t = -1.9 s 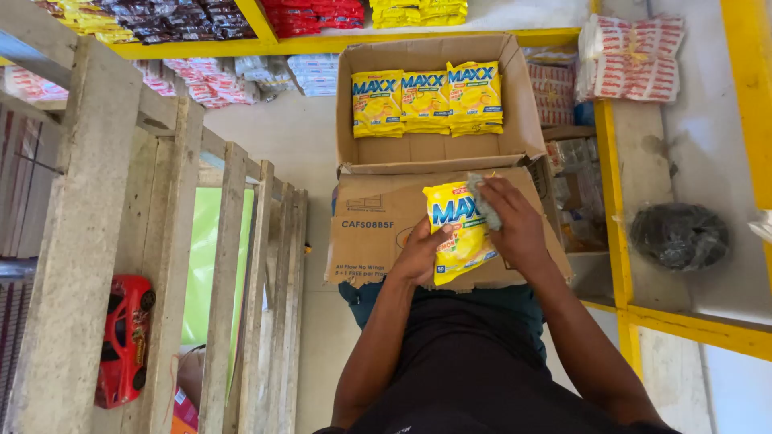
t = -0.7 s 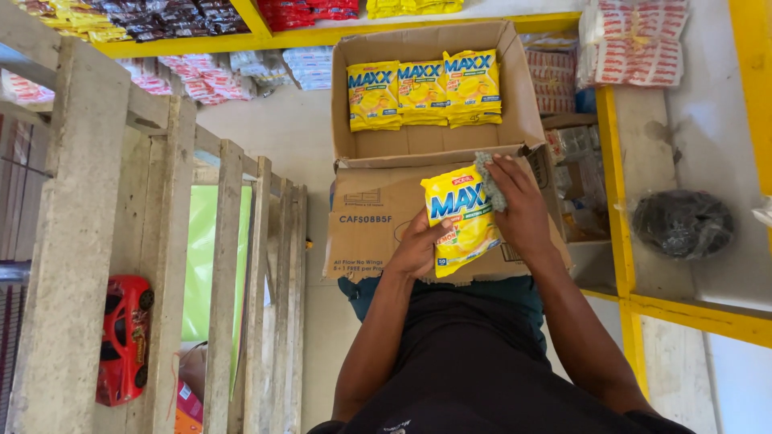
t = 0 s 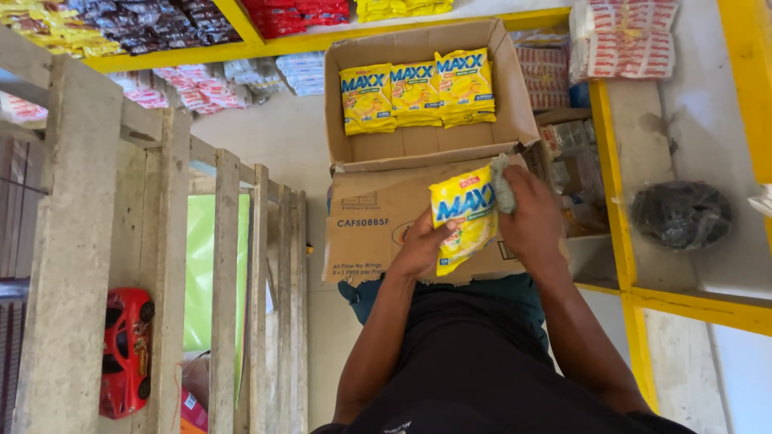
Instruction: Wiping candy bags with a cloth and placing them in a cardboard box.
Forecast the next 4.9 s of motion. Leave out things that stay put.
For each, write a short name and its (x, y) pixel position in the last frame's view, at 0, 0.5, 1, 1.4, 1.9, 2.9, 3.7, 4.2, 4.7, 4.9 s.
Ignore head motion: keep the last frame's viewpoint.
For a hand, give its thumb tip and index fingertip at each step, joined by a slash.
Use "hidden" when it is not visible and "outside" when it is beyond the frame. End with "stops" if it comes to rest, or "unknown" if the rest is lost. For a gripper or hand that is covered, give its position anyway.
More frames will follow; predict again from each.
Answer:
yellow MAXX candy bag: (464, 219) (459, 213) (471, 224) (469, 222) (461, 215) (447, 206) (423, 197) (437, 207) (435, 208) (429, 207)
grey-green cloth: (502, 184) (467, 206) (503, 184) (534, 187) (450, 213) (442, 249) (505, 196) (441, 208) (474, 199) (479, 223)
left hand: (455, 226)/(459, 209) (458, 233)/(465, 206) (463, 240)/(468, 218) (452, 231)/(453, 212) (459, 236)/(459, 203) (425, 218)/(429, 200) (398, 204)/(412, 192) (420, 211)/(429, 202) (409, 213)/(423, 205) (403, 212)/(417, 203)
right hand: (506, 204)/(505, 165) (474, 223)/(465, 184) (513, 204)/(501, 173) (533, 204)/(538, 167) (454, 223)/(439, 193) (459, 259)/(430, 246) (508, 203)/(505, 174) (452, 212)/(428, 195) (486, 213)/(461, 185) (498, 232)/(466, 206)

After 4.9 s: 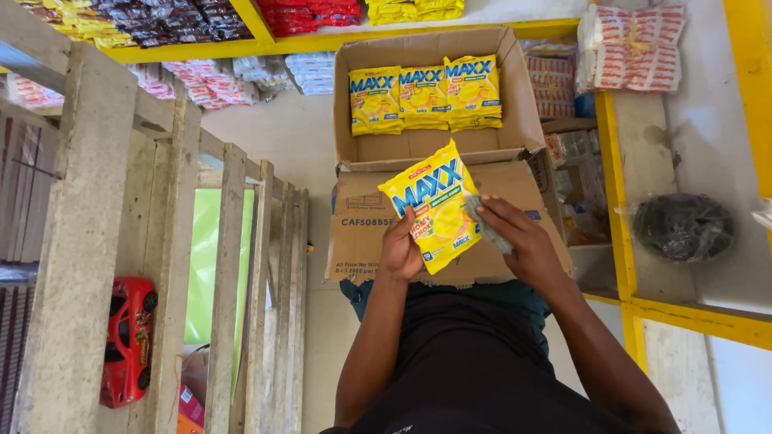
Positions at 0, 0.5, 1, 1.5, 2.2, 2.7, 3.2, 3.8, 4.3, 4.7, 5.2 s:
yellow MAXX candy bag: (435, 207) (461, 213) (460, 195) (471, 217) (465, 202) (462, 198) (469, 206) (456, 209) (442, 200) (448, 207) (460, 207)
grey-green cloth: (486, 224) (489, 191) (457, 219) (486, 180) (473, 199) (470, 202) (474, 197) (479, 192) (468, 208) (483, 184) (490, 199)
left hand: (409, 211)/(423, 203) (452, 217)/(456, 207) (474, 232)/(464, 194) (474, 230)/(477, 207) (472, 229)/(464, 193) (467, 228)/(460, 191) (474, 227)/(468, 191) (454, 224)/(450, 203) (437, 216)/(433, 197) (436, 222)/(435, 202) (449, 230)/(450, 208)
right hand: (505, 234)/(474, 207) (490, 210)/(490, 172) (467, 234)/(459, 189) (496, 191)/(488, 158) (487, 210)/(477, 169) (478, 225)/(476, 177) (491, 195)/(486, 160) (497, 215)/(481, 175) (487, 232)/(464, 191) (501, 207)/(471, 163) (509, 214)/(479, 170)

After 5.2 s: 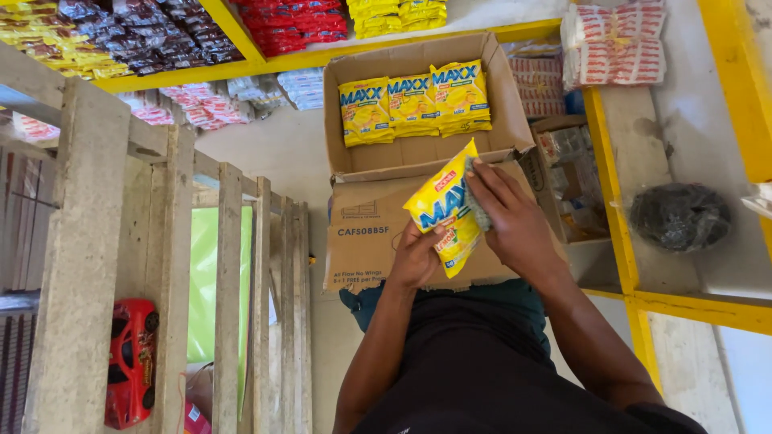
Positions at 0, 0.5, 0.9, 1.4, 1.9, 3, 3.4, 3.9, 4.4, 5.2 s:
yellow MAXX candy bag: (450, 210) (462, 214) (460, 213) (454, 204) (440, 210) (463, 224) (463, 232) (457, 227) (449, 225) (448, 222)
grey-green cloth: (475, 200) (487, 193) (476, 207) (454, 229) (482, 197) (522, 209) (521, 211) (473, 208) (462, 202) (457, 187)
left hand: (441, 233)/(441, 211) (457, 238)/(461, 217) (458, 237)/(463, 219) (448, 242)/(455, 215) (428, 227)/(427, 209) (423, 215)/(437, 209) (417, 209)/(442, 209) (413, 209)/(448, 208) (401, 211)/(442, 204) (405, 215)/(445, 206)
right hand: (496, 213)/(462, 172) (500, 211)/(481, 161) (490, 217)/(477, 170) (469, 244)/(447, 197) (494, 217)/(467, 168) (492, 236)/(495, 197) (499, 242)/(496, 201) (464, 212)/(464, 183) (457, 213)/(450, 179) (464, 208)/(451, 163)

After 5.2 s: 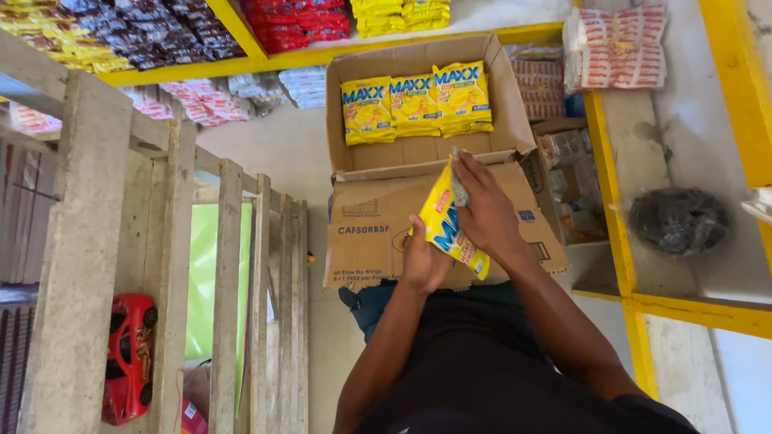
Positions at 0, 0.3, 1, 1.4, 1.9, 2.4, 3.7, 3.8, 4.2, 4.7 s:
yellow MAXX candy bag: (450, 221) (438, 211) (434, 202) (435, 195) (420, 199) (444, 212) (459, 229) (465, 232) (459, 211) (424, 198)
grey-green cloth: (460, 186) (481, 207) (449, 216) (428, 237) (444, 253) (495, 198) (507, 203) (513, 210) (523, 200) (468, 230)
left hand: (408, 213)/(448, 204) (381, 212)/(420, 197) (395, 199)/(433, 187) (399, 195)/(430, 190) (362, 200)/(405, 185) (395, 207)/(431, 192) (401, 210)/(441, 206) (403, 207)/(443, 207) (424, 215)/(444, 208) (415, 208)/(420, 199)
right hand: (466, 207)/(455, 161) (497, 227)/(472, 180) (451, 228)/(439, 189) (440, 254)/(415, 212) (462, 265)/(427, 232) (492, 206)/(501, 193) (490, 222)/(485, 207) (498, 229)/(493, 212) (498, 216)/(502, 202) (459, 238)/(465, 200)

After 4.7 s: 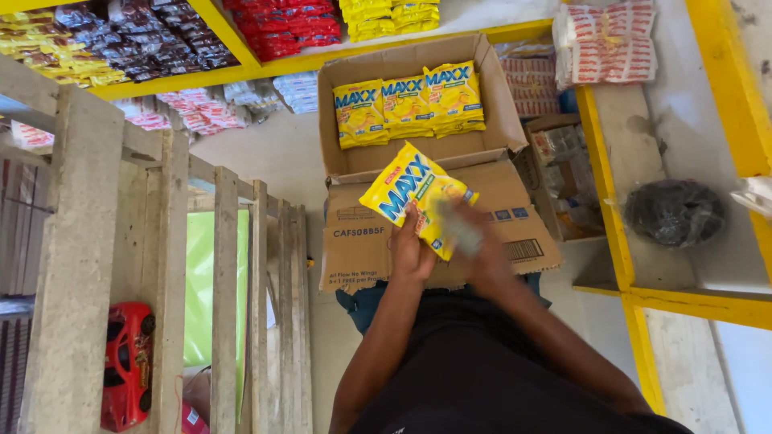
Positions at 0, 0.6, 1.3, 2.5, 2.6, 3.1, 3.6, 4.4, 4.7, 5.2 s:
yellow MAXX candy bag: (419, 199) (422, 204) (449, 221) (428, 206) (431, 209) (449, 224) (438, 200) (445, 230) (456, 242) (456, 207)
grey-green cloth: (460, 229) (484, 192) (479, 185) (460, 219) (470, 206) (508, 219) (469, 237) (453, 212) (475, 190) (437, 228)
left hand: (410, 209)/(415, 200) (406, 213)/(417, 204) (447, 233)/(449, 220) (431, 223)/(432, 209) (429, 224)/(432, 211) (435, 236)/(436, 221) (455, 208)/(427, 189) (456, 262)/(439, 208) (453, 273)/(454, 231) (461, 256)/(460, 224)
right hand: (451, 237)/(456, 200) (482, 188)/(499, 181) (473, 192)/(471, 159) (449, 239)/(457, 197) (460, 219)/(470, 181) (480, 236)/(481, 217) (467, 244)/(463, 217) (448, 214)/(438, 191) (466, 179)/(462, 186) (431, 242)/(432, 198)

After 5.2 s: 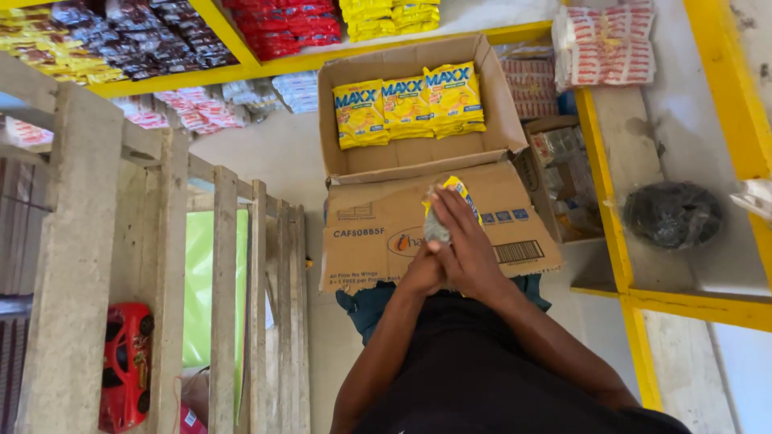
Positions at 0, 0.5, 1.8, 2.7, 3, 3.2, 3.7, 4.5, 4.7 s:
yellow MAXX candy bag: (454, 205) (455, 235) (430, 202) (419, 208) (425, 221) (429, 220) (417, 215) (467, 203) (444, 191)
grey-green cloth: (435, 227) (485, 199) (439, 234) (442, 233) (458, 203) (483, 206) (454, 219) (520, 203) (459, 234)
left hand: (459, 254)/(458, 222) (449, 268)/(451, 230) (425, 217)/(434, 201) (407, 214)/(422, 198) (400, 217)/(417, 200) (396, 220)/(413, 204) (388, 214)/(405, 194) (434, 217)/(418, 206) (442, 208)/(451, 202)
right hand: (430, 241)/(430, 196) (488, 173)/(476, 187) (436, 248)/(430, 209) (440, 249)/(429, 215) (455, 214)/(456, 185) (488, 195)/(489, 196) (450, 231)/(444, 196) (493, 225)/(502, 189) (464, 257)/(456, 216)

